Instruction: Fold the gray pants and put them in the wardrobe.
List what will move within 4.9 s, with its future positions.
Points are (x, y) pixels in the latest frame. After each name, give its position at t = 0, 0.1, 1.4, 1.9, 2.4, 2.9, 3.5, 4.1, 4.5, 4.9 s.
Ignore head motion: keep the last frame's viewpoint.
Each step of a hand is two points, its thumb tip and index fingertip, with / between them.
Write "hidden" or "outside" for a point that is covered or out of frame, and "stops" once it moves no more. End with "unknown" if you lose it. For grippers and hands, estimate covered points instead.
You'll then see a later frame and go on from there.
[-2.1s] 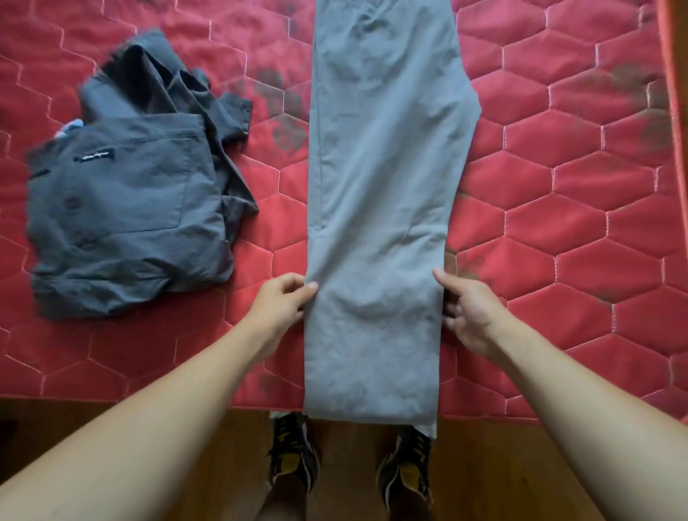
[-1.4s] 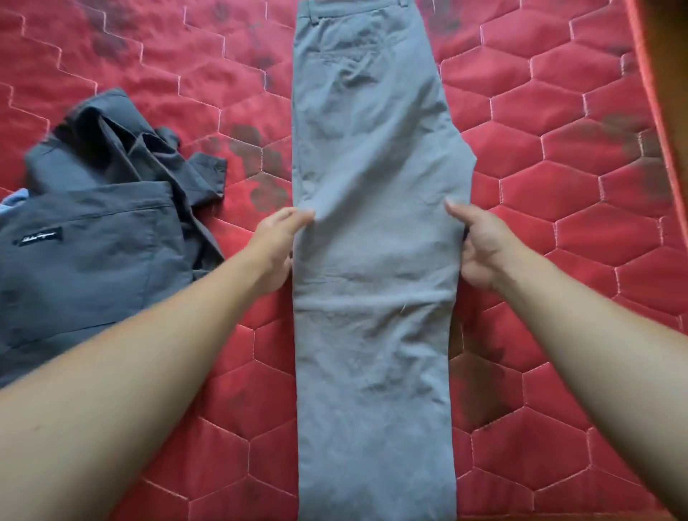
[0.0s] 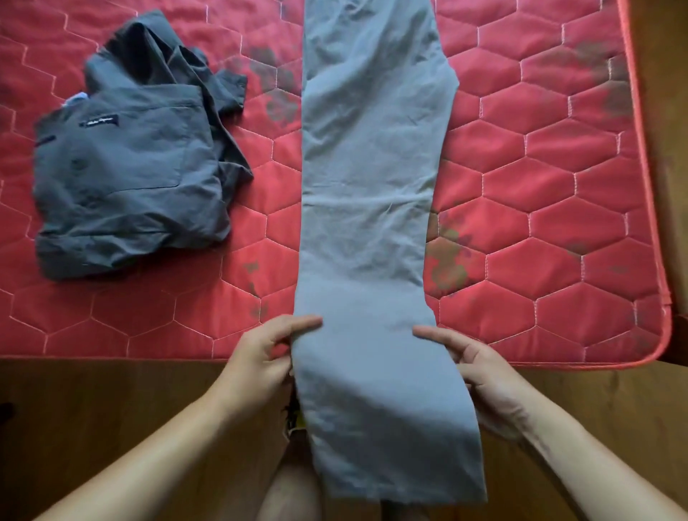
light gray pants: (368, 199) (367, 194) (374, 122) (374, 122) (365, 97) (371, 124) (370, 146) (370, 152) stops
left hand: (303, 353)/(322, 322) (307, 314)/(319, 291) (321, 204)/(317, 207) (336, 216)/(319, 211) outside/(290, 11) (316, 226)/(313, 221) (318, 270)/(305, 249) (346, 174)/(338, 145) (349, 126)/(341, 97) (353, 55)/(344, 19)
right hand: (434, 387)/(410, 341) (436, 349)/(410, 313) (419, 172)/(398, 196) (400, 223)/(385, 204) outside/(400, 11) (405, 223)/(415, 232) (408, 269)/(417, 248) (367, 171)/(378, 138) (363, 127)/(374, 95) (361, 53)/(376, 21)

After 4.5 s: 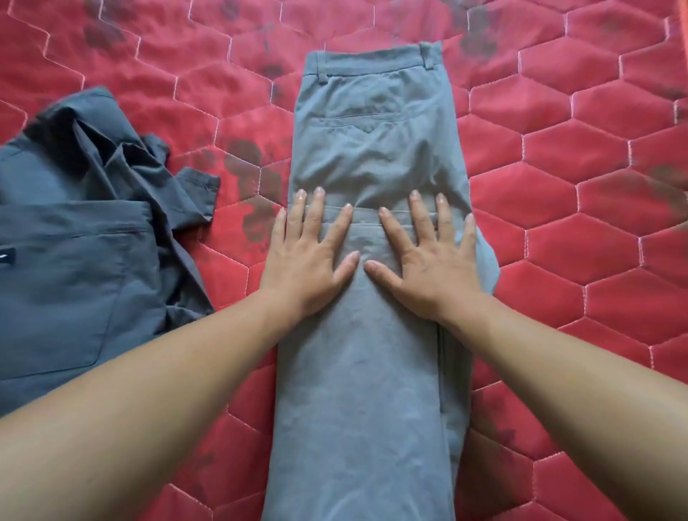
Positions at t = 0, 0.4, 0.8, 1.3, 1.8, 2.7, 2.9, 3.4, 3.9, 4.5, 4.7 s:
light gray pants: (376, 279) (376, 279) (376, 279) (377, 285) (376, 273) (378, 239) (379, 267) (378, 262) (378, 262) (379, 274) (381, 269)
left hand: (352, 255)/(344, 212) (362, 157)/(353, 112) (350, 160)/(347, 129) (316, 260)/(315, 234) (314, 233)/(317, 224) (311, 405)/(322, 386) (307, 442)/(319, 415) (350, 418)/(342, 361) (349, 261)/(337, 211) (316, 142)/(310, 131) (306, 144)/(314, 138)
right hand: (371, 261)/(387, 213) (372, 160)/(393, 117) (389, 172)/(403, 140) (410, 252)/(435, 212) (422, 245)/(411, 233) (421, 405)/(413, 385) (427, 435)/(422, 419) (384, 424)/(392, 364) (374, 256)/(391, 204) (411, 148)/(430, 119) (432, 144)/(434, 117)

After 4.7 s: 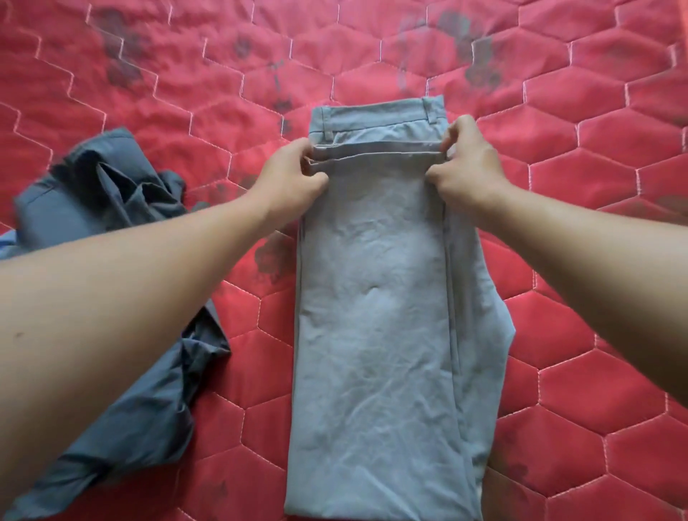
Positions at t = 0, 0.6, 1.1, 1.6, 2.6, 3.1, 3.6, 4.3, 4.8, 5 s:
light gray pants: (389, 301) (389, 282) (389, 282) (389, 282) (395, 301) (389, 271) (394, 307) (393, 284) stops
left hand: (316, 179)/(323, 173) (358, 209)/(347, 162) (360, 367)/(354, 316) (359, 420)/(357, 367) (300, 437)/(305, 411) (308, 243)/(320, 239) (322, 353)/(330, 319) (347, 277)/(334, 216) (380, 264)/(381, 215) (361, 331)/(365, 280)
right hand: (439, 176)/(440, 152) (393, 212)/(404, 170) (389, 373)/(392, 317) (392, 422)/(401, 362) (496, 437)/(479, 429) (478, 250)/(448, 267) (465, 385)/(443, 360) (446, 292)/(466, 242) (400, 259)/(418, 209) (406, 344)/(425, 287)

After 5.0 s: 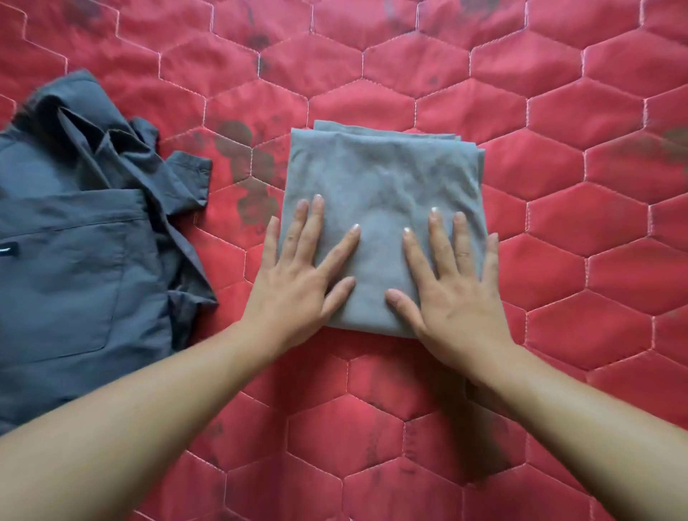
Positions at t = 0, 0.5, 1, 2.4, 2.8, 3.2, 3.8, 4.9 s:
light gray pants: (382, 228) (382, 228) (384, 409) (396, 255) (396, 255) (397, 287) hidden hidden
left hand: (348, 278)/(351, 226) (368, 174)/(359, 118) (321, 349)/(329, 331) (379, 233)/(370, 184) (369, 226)/(351, 178) (325, 264)/(324, 254) unknown
right hand: (393, 290)/(413, 232) (397, 194)/(422, 128) (424, 358)/(431, 316) (408, 246)/(418, 198) (414, 227)/(447, 176) (455, 285)/(444, 265) unknown

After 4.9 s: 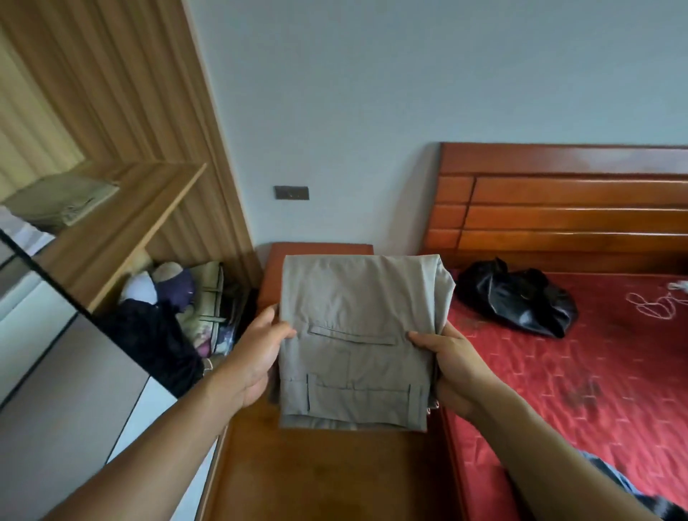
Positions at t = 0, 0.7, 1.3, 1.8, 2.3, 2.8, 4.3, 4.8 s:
light gray pants: (360, 338) (265, 222) (168, 211) (116, 210) (64, 170) (55, 183) stops
left hand: (293, 335)/(301, 312) (227, 239)/(217, 225) (142, 228)/(109, 223) (88, 233)/(56, 230) (44, 185)/outside (18, 184)/(7, 186) (80, 224)/(64, 226) (137, 266)/(123, 283)
right hand: (406, 337)/(404, 314) (290, 202)/(281, 193) (183, 186)/(179, 186) (136, 189)/(123, 184) (85, 155)/(70, 148) (69, 172)/(67, 170) (90, 205)/(77, 208) (126, 243)/(112, 252)

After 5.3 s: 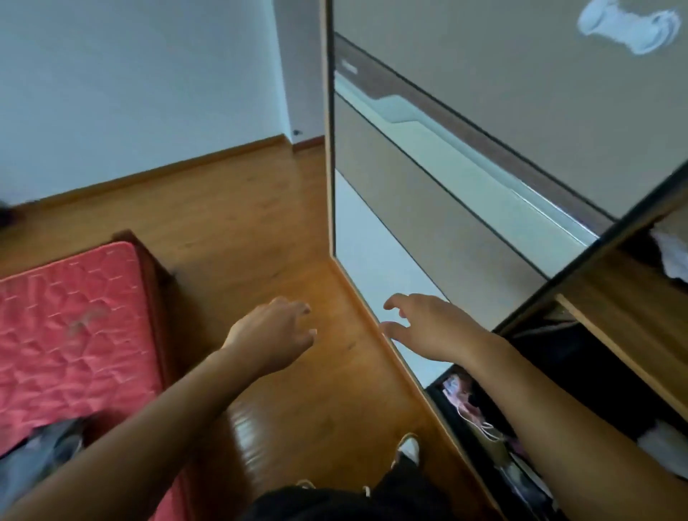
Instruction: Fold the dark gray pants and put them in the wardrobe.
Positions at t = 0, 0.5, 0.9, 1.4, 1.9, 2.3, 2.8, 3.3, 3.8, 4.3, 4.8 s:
dark gray pants: (38, 457) (38, 457) (38, 457) (38, 457) (38, 457) (38, 457) (3, 501) outside outside outside outside
left hand: (320, 328)/(313, 306) (124, 345)/(113, 336) (56, 395)/(37, 403) outside outside outside outside outside unknown
right hand: (380, 322)/(384, 306) (175, 289)/(180, 278) (75, 323)/(76, 319) outside outside (86, 490)/(75, 517) (70, 498)/(79, 480) outside outside outside outside

